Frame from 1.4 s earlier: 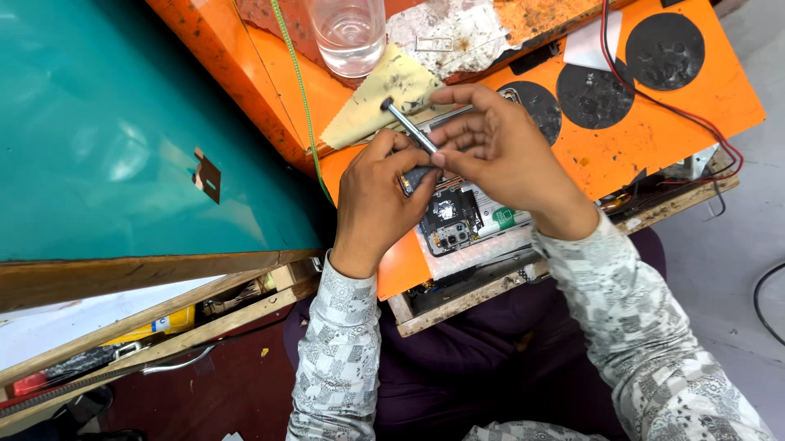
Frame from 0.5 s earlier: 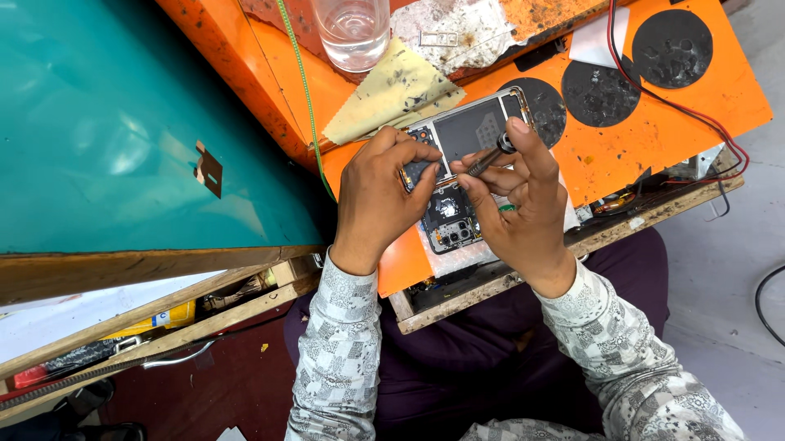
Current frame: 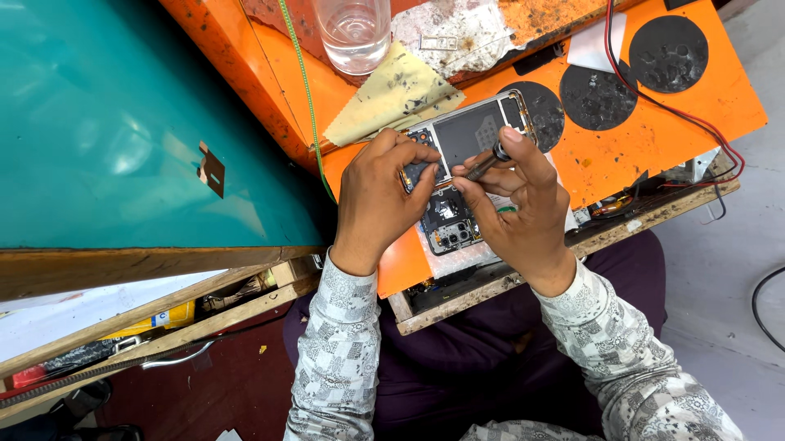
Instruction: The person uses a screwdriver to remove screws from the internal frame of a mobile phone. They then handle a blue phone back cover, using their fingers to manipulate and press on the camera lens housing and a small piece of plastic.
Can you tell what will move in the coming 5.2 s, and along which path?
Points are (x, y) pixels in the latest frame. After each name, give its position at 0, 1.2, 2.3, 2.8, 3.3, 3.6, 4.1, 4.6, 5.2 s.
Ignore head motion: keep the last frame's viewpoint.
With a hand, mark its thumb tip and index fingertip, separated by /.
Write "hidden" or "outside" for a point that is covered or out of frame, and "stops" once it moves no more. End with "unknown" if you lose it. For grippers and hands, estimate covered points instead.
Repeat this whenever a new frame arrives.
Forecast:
silver precision screwdriver: (482, 167) (505, 149) (519, 160) (510, 170) (494, 176) (479, 176) (460, 173) (453, 165) (456, 173)
left hand: (435, 170)/(431, 158) (432, 165)/(431, 154) (446, 176)/(443, 163) (446, 176)/(441, 164) (415, 180)/(432, 143) (414, 175)/(429, 141) (438, 180)/(438, 158) (437, 169)/(433, 162) (442, 168)/(432, 162)
right hand: (463, 181)/(505, 132) (486, 163)/(527, 122) (511, 163)/(569, 147) (505, 174)/(560, 164) (488, 179)/(537, 149) (472, 185)/(504, 152) (472, 183)/(481, 146) (454, 188)/(465, 155) (448, 178)/(458, 150)

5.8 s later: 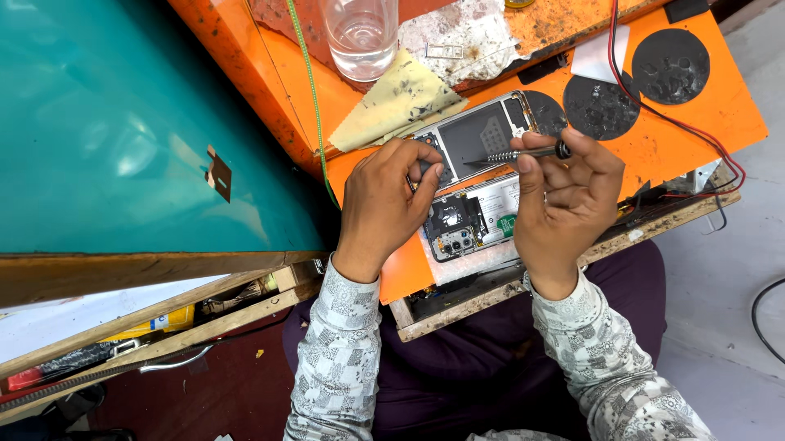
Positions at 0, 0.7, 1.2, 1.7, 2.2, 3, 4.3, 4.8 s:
silver precision screwdriver: (518, 156) (520, 175) (521, 178) (521, 185) (505, 228) (511, 182) (511, 208) (491, 227)
left hand: (440, 168)/(433, 162) (454, 190)/(451, 173) (453, 186)/(449, 170) (454, 189)/(450, 172) (431, 186)/(449, 149) (443, 185)/(449, 151) (438, 202)/(448, 161) (419, 193)/(435, 156)
right hand: (525, 158)/(565, 141) (527, 179)/(575, 164) (527, 185)/(580, 169) (528, 191)/(581, 181) (498, 236)/(536, 217) (517, 186)/(562, 171) (515, 216)/(568, 206) (483, 231)/(517, 211)

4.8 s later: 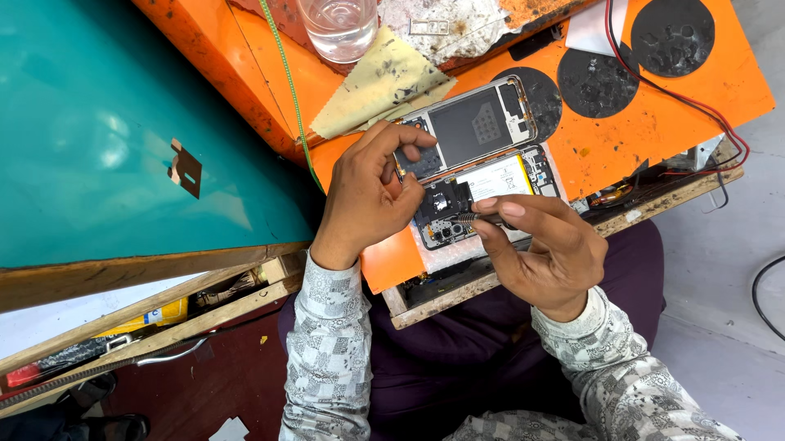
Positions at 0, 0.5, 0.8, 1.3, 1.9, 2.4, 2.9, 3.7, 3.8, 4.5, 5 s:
silver precision screwdriver: (486, 218) (467, 219) (483, 214) (481, 208) (484, 207) (495, 212) (494, 214) (483, 219) (477, 219) (451, 220) (456, 232)
left hand: (411, 181)/(426, 142) (414, 179)/(425, 144) (414, 185)/(430, 155) (414, 187)/(430, 160) (430, 230)/(438, 179) (441, 244)/(441, 210) (439, 232)/(435, 213) (414, 230)/(431, 192) (411, 225)/(426, 184) (392, 171)/(404, 152) (428, 174)/(425, 161)
right hand: (478, 221)/(512, 201) (461, 226)/(484, 207) (484, 214)/(520, 188) (483, 208)/(513, 182) (481, 211)/(514, 185) (496, 218)/(540, 196) (497, 219)/(542, 197) (486, 222)/(515, 202) (479, 224)/(507, 201) (441, 230)/(470, 205) (439, 241)/(470, 229)

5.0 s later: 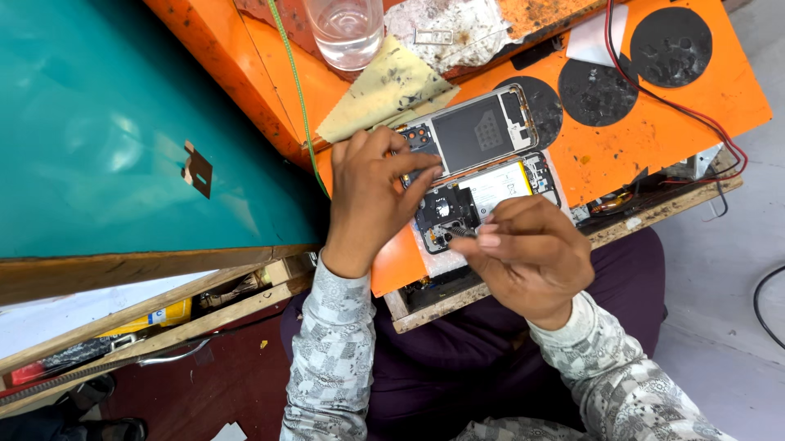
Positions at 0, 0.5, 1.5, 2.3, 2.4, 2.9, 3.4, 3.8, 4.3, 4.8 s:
silver precision screwdriver: (466, 232) (468, 233) (470, 231) (502, 170) (500, 170) (520, 173) (521, 167) (521, 172) (522, 176) (522, 195)
left hand: (438, 175)/(435, 163) (441, 171)/(435, 162) (441, 170)/(432, 163) (425, 170)/(434, 152) (422, 170)/(435, 153) (448, 190)/(444, 162) (441, 171)/(440, 157) (445, 177)/(445, 163) (447, 179)/(444, 164) (421, 175)/(432, 140)
right hand: (449, 240)/(480, 228) (453, 247)/(487, 231) (459, 239)/(479, 217) (500, 174)/(546, 160) (496, 174)/(541, 161) (523, 175)/(578, 166) (523, 169)/(578, 162) (525, 175)/(580, 171) (523, 178)/(580, 173) (519, 193)/(579, 179)

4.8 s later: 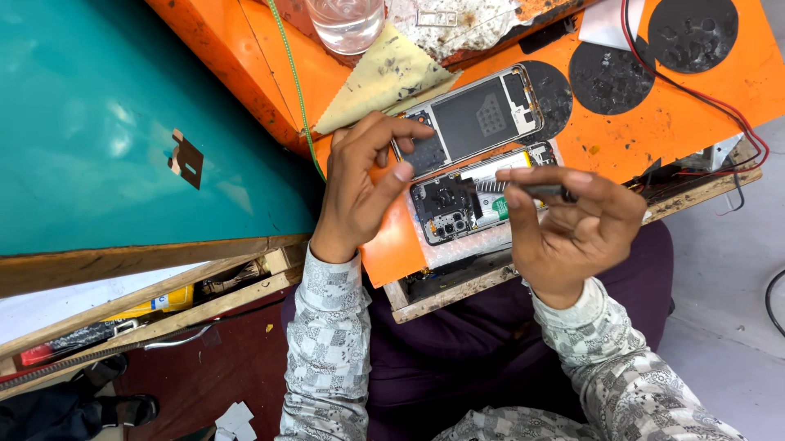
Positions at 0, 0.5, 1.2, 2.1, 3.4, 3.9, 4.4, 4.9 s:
silver precision screwdriver: (518, 189) (481, 227) (475, 236) (466, 239) (541, 188) (525, 193) (457, 228) (449, 231)
left hand: (414, 169)/(427, 132) (406, 155)/(419, 137) (415, 156)/(419, 137) (435, 162)/(429, 155) (443, 190)/(420, 185) (447, 213)/(425, 180) (357, 159)/(394, 146) (357, 157)/(394, 146)
right hand: (515, 187)/(576, 173) (466, 231)/(499, 210) (466, 242)/(496, 231) (469, 248)/(474, 232) (557, 189)/(632, 178) (538, 195)/(602, 181) (457, 235)/(482, 211) (453, 239)/(475, 221)

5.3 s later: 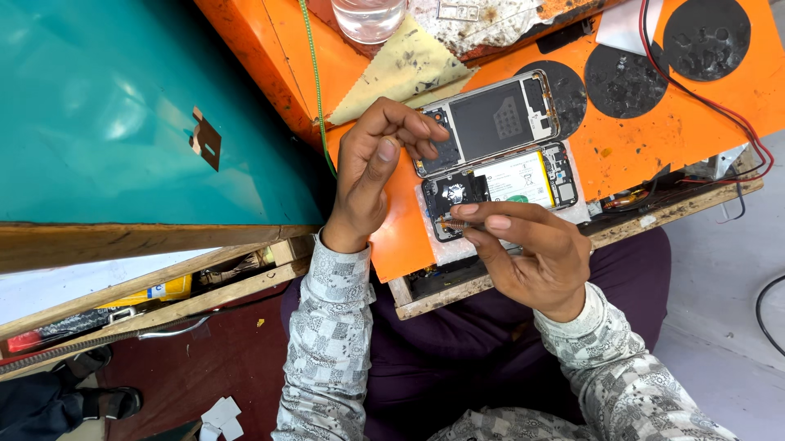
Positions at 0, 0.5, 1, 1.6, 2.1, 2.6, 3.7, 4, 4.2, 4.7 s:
silver precision screwdriver: (466, 225) (452, 222) (446, 225) (452, 219) (439, 225) hidden (535, 170) (518, 149) (516, 147) (532, 148)
left hand: (385, 145)/(420, 135) (433, 144)/(452, 126) (432, 150)/(451, 138) (431, 149)/(449, 124) (433, 148)/(448, 121) (434, 149)/(449, 122) (419, 138)/(445, 115) (422, 135)/(445, 106) (429, 141)/(446, 110) (447, 150)/(452, 135)
right hand: (469, 232)/(493, 214) (448, 229)/(467, 213) (438, 232)/(459, 220) (441, 226)/(471, 212) (431, 234)/(451, 220) (441, 245)/(444, 234) (532, 178)/(591, 160) (519, 154)/(563, 147) (518, 152)/(562, 144) (540, 153)/(597, 146)

